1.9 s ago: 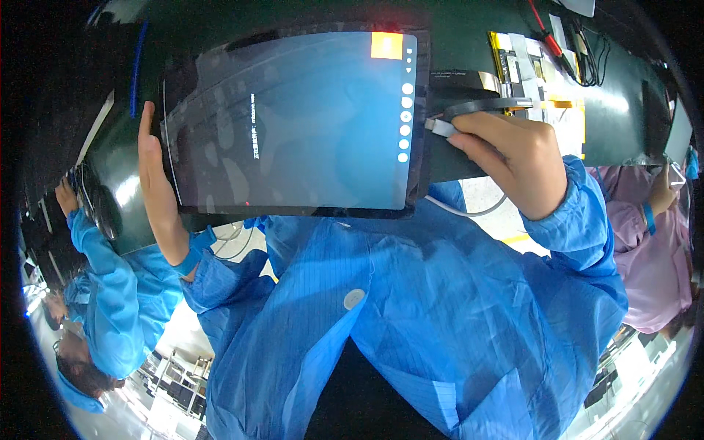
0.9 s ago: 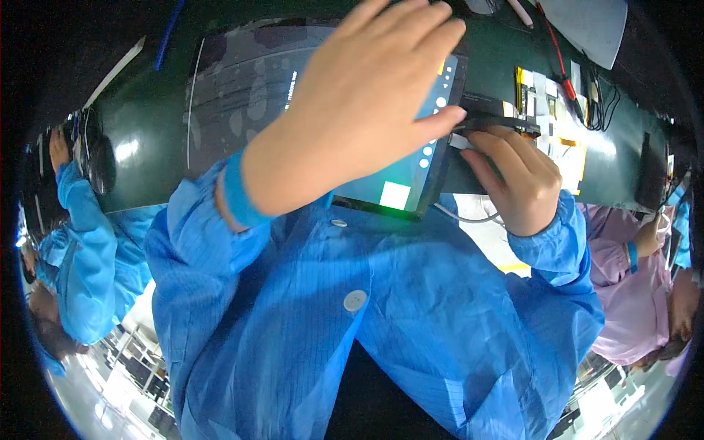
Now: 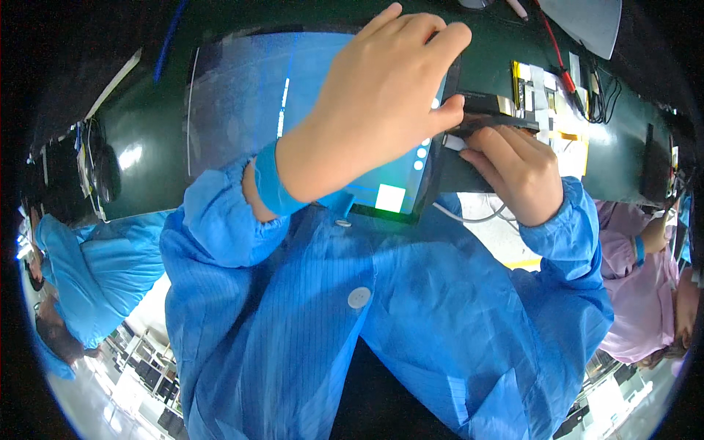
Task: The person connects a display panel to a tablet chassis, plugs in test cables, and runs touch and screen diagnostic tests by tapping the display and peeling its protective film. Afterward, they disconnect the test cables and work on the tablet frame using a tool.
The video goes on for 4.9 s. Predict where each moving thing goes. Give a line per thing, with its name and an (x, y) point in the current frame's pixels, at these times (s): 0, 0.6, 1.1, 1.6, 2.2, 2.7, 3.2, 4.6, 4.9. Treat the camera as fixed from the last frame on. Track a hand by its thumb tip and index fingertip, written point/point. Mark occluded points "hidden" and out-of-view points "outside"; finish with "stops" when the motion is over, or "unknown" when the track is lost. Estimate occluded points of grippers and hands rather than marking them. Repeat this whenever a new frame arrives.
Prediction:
light grey USB cable: (454, 143) (509, 169) (555, 214) hidden hidden hidden hidden hidden hidden
test cable with red plugs: (568, 81) (568, 81) (568, 81) (568, 81) (570, 19) (623, 149) (501, 159) (454, 125) (451, 127)
left hand: (457, 100)/(459, 36) (400, 167)/(414, 28) (395, 210)/(450, 173) (374, 221)/(390, 143) (280, 224)/(277, 192) (301, 227)/(305, 197) (244, 263)/(238, 189) (173, 82)/(197, 41) (167, 81)/(173, 40)
right hand: (464, 157)/(480, 146) (503, 180)/(518, 177) (540, 209)/(544, 219) (591, 137)/(590, 131) (595, 76)/(593, 59) (623, 158)/(614, 127) (523, 165)/(506, 150) (477, 152)/(474, 128) (471, 149)/(474, 129)

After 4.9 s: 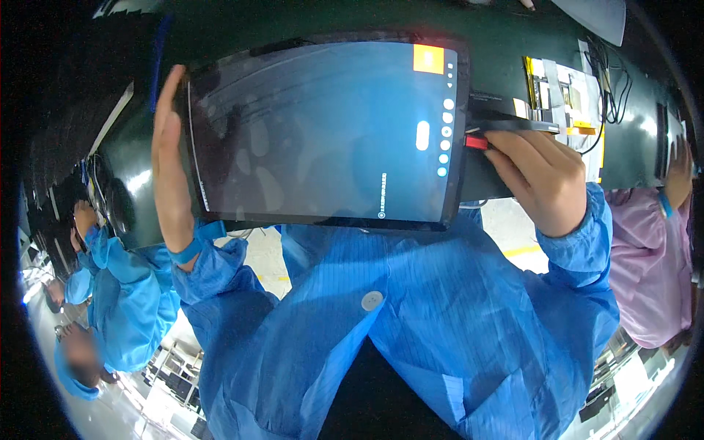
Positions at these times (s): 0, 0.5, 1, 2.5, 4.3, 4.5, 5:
black tablet display assembly: (328, 130) (291, 121) (334, 152) (334, 152) (314, 133) (301, 132) (330, 144)
test cable with red plugs: (476, 142) (472, 146) (477, 169) (477, 169) (490, 180) (488, 182) (487, 170)
left hand: (176, 115)/(173, 67) (454, 115)/(468, 22) (325, 69)/outside (532, 231)/(546, 187) (469, 119)/(459, 83) (467, 118)/(457, 63) (162, 154)/(151, 119)
right hand: (493, 157)/(496, 137) (493, 159)/(496, 138) outside outside (497, 183)/(501, 172) (495, 186)/(503, 174) (501, 175)/(510, 164)

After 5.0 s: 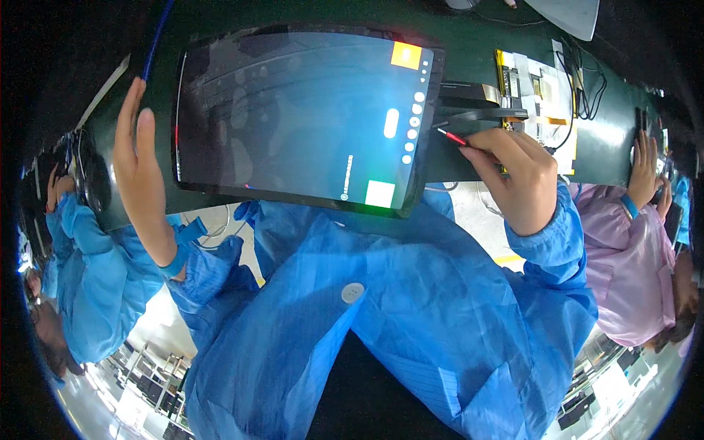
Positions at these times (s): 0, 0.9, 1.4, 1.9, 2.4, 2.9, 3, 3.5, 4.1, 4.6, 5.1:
black tablet display assembly: (306, 115) (309, 115) (267, 122) (267, 122) (267, 122) (267, 122) (296, 112) (302, 110) (310, 73) stops
test cable with red plugs: (454, 137) (445, 136) (452, 142) (452, 142) (452, 142) (452, 142) (456, 141) (453, 143) (489, 149) (532, 5) outside
left hand: (149, 112)/(144, 81) (174, 129)/(164, 88) (149, 132)/(173, 88) (135, 150)/(162, 106) (137, 145)/(163, 105) (424, 109)/(416, 26) (462, 104)/(472, 26) (451, 105)/(464, 44) (448, 111)/(444, 6) (389, 217)/(440, 112) (420, 184)/(446, 151)
right hand: (470, 151)/(479, 140) (457, 150)/(465, 141) (494, 131)/(500, 113) outside outside (478, 156)/(484, 138) (467, 153)/(476, 137) (469, 159)/(471, 147) (494, 160)/(507, 147) (595, 20)/outside (545, 91)/(520, 86)

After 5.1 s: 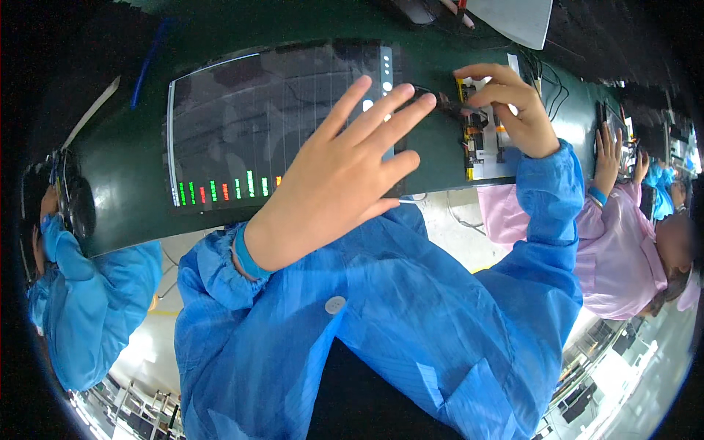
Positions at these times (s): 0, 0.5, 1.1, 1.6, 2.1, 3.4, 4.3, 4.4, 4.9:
black tablet display assembly: (286, 126) (286, 126) (286, 126) (286, 126) (286, 126) (286, 126) (192, 44) (216, 43) (297, 88)
left hand: (387, 201)/(407, 167) (397, 203)/(430, 128) (478, 113)/(478, 109) (479, 123)/(483, 117) (484, 119)/(483, 113) (325, 213)/(323, 132) (85, 63)/outside (151, 6)/outside (328, 21)/(345, 8)
right hand: (501, 101)/(475, 99) (474, 99)/(464, 102) (500, 144)/(488, 127) (496, 148)/(485, 131) (495, 145)/(486, 131) (436, 179)/(422, 139) (490, 126)/(515, 69) (478, 115)/(508, 54) (400, 102)/(424, 29)

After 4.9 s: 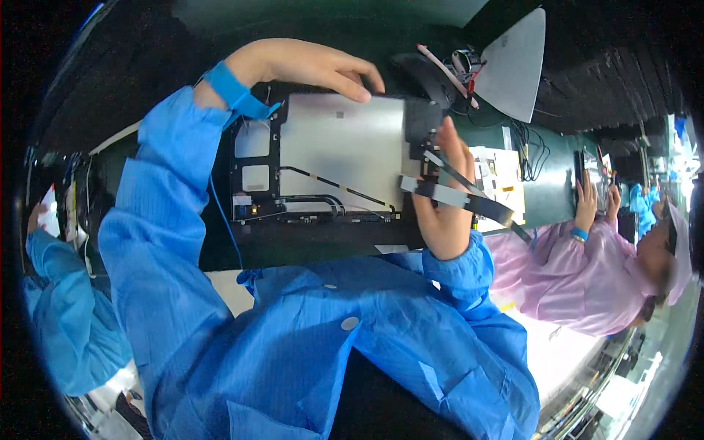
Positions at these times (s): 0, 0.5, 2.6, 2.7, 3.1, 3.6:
blue plastic pry tool: (197, 104) (197, 104) (197, 104) (197, 104) (227, 74) (429, 254)
left hand: (370, 103)/(378, 87) outside unknown
right hand: (422, 181)/(448, 122) (400, 193)/(401, 159) (517, 186)/(514, 170) (498, 177)/(495, 154) (462, 166)/(452, 143) (444, 253)/(355, 226)

